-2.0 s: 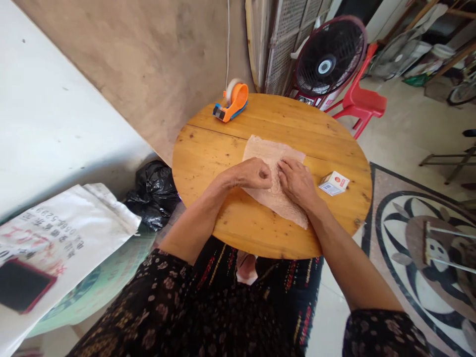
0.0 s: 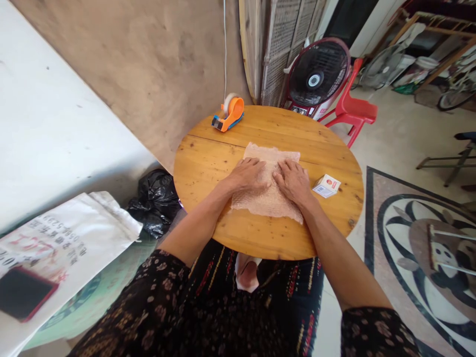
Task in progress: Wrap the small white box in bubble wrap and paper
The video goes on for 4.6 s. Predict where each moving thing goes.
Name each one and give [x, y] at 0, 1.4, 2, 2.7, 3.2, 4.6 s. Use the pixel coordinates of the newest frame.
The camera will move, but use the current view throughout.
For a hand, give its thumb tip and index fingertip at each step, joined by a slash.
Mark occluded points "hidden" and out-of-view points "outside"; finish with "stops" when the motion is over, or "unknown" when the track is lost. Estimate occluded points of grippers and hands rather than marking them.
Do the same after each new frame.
bubble wrap sheet: [269, 183] [268, 187] [269, 187] [265, 194] [269, 190] [264, 194]
left hand: [268, 185]/[265, 166] [263, 176]/[261, 167] [263, 176]/[262, 173] [263, 175]/[266, 174] [257, 171]/[257, 171] [263, 177]/[266, 178]
right hand: [276, 173]/[278, 163] [275, 174]/[278, 164] [275, 174]/[278, 164] [269, 179]/[270, 170] [277, 176]/[279, 168] [273, 179]/[271, 176]

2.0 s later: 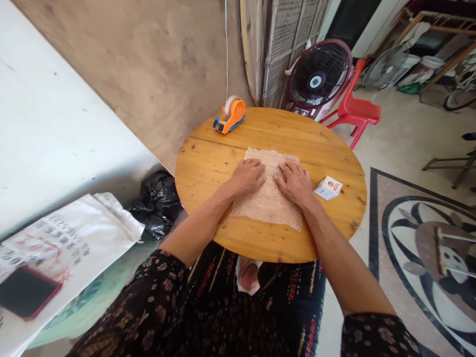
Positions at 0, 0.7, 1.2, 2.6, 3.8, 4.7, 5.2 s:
left hand: [263, 178]/[263, 175] [264, 176]/[267, 176] [258, 173]/[258, 173] [263, 179]/[266, 179] [255, 172]/[255, 173] [263, 179]/[265, 180] [262, 178]/[264, 180]
right hand: [276, 176]/[278, 166] [270, 181]/[271, 172] [277, 178]/[280, 170] [273, 180]/[272, 177] [273, 181]/[271, 173] [275, 180]/[273, 172] [278, 178]/[277, 172]

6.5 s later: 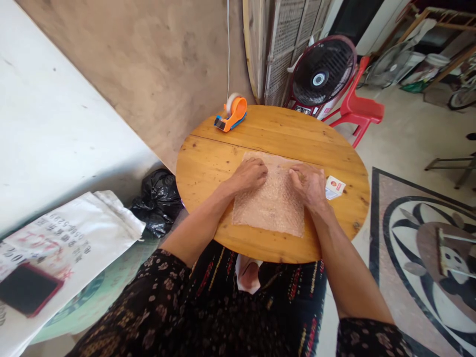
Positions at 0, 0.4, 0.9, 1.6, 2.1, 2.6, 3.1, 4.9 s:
small white box: [332, 188] [332, 188] [331, 188] [330, 187] [329, 187] [266, 207] [277, 187] [270, 187]
left hand: [263, 178]/[266, 177] [263, 178]/[266, 178] [262, 178]/[266, 177] [262, 176]/[263, 175] [262, 178]/[267, 173] [263, 177]/[269, 172] [263, 178]/[272, 166] [263, 177]/[268, 180]
right hand: [292, 171]/[288, 172] [296, 170]/[293, 172] [310, 169]/[305, 170] [318, 189]/[333, 177] [323, 190]/[333, 171] [260, 210]/[260, 201] [270, 191]/[273, 181] [267, 193]/[267, 177]

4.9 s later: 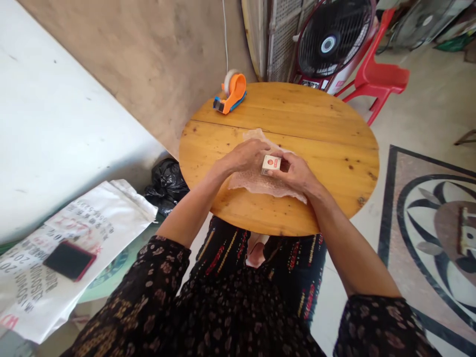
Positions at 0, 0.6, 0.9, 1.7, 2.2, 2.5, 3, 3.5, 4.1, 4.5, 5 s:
bubble wrap sheet: [266, 172] [269, 175] [268, 172] [275, 161] [275, 159] [273, 156] [270, 157] [266, 158] [268, 159] [269, 159] [273, 157]
left hand: [263, 156]/[269, 159] [258, 199]/[264, 182] [259, 183]/[262, 184] [266, 161]/[264, 161] [262, 157]/[262, 158] [266, 156]/[266, 156] [257, 157]/[255, 159] [249, 159]/[243, 160] [256, 160]/[249, 150] [261, 159]/[256, 156] [275, 157]/[266, 156]
right hand: [267, 172]/[268, 156] [267, 173]/[268, 159] [273, 161]/[268, 157] [282, 162]/[281, 157] [282, 158]/[287, 161] [282, 159]/[276, 158] [274, 164]/[269, 159] [273, 164]/[268, 158] stops

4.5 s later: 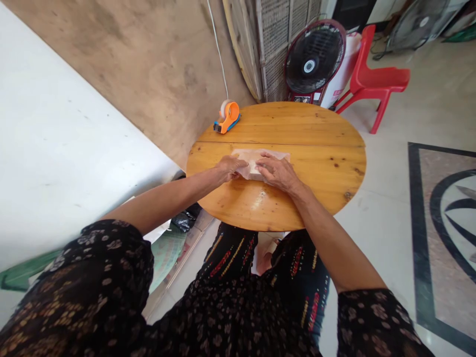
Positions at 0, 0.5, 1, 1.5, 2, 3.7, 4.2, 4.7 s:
bubble wrap sheet: [257, 165] [259, 163] [261, 163] [264, 161] [264, 163] [265, 166] [271, 167] [270, 166]
left hand: [249, 165]/[245, 163] [260, 162]/[252, 162] [254, 165]/[257, 165] [256, 170]/[261, 168] [256, 172]/[262, 173] [258, 174]/[265, 173] [260, 175]/[264, 174] [262, 175]/[266, 174]
right hand: [259, 168]/[255, 164] [259, 169]/[254, 164] [262, 169]/[259, 162] [262, 170]/[259, 162] [266, 163]/[268, 161] unknown

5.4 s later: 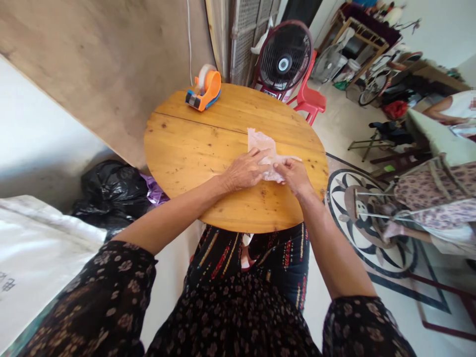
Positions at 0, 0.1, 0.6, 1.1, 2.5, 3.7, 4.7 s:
bubble wrap sheet: [270, 159] [269, 159] [266, 156] [266, 154] [260, 151] stops
left hand: [260, 172]/[267, 170] [260, 172]/[268, 170] [259, 171]/[267, 169] [257, 169]/[270, 159] [261, 166]/[258, 166] [258, 168]/[263, 166] [258, 168]/[264, 167]
right hand: [273, 165]/[275, 169] [272, 163]/[275, 166] [269, 158]/[273, 161] [265, 158]/[269, 160] [269, 170]/[256, 158] [265, 138]/[270, 116] [264, 140]/[263, 141]

